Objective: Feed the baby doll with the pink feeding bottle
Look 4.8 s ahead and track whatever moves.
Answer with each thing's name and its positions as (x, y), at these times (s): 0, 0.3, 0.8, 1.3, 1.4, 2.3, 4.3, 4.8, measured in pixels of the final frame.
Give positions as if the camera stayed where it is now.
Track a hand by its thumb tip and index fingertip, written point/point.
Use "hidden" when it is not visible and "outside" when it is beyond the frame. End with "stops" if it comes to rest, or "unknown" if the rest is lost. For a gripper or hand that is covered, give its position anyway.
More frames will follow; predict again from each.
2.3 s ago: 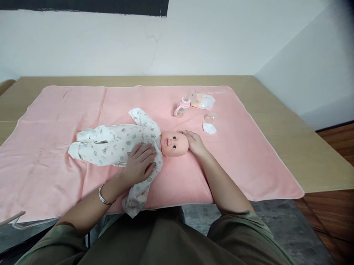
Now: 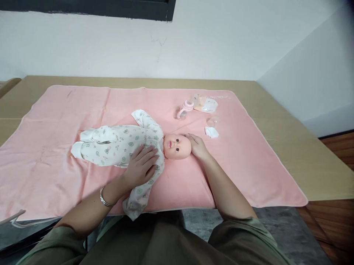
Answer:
left hand: (155, 164)/(160, 158) (155, 165)/(160, 158) (155, 165)/(160, 158) (155, 164)/(160, 158) (155, 164)/(160, 158) (152, 175)/(159, 174) (160, 176)/(159, 176) (156, 174)/(157, 175)

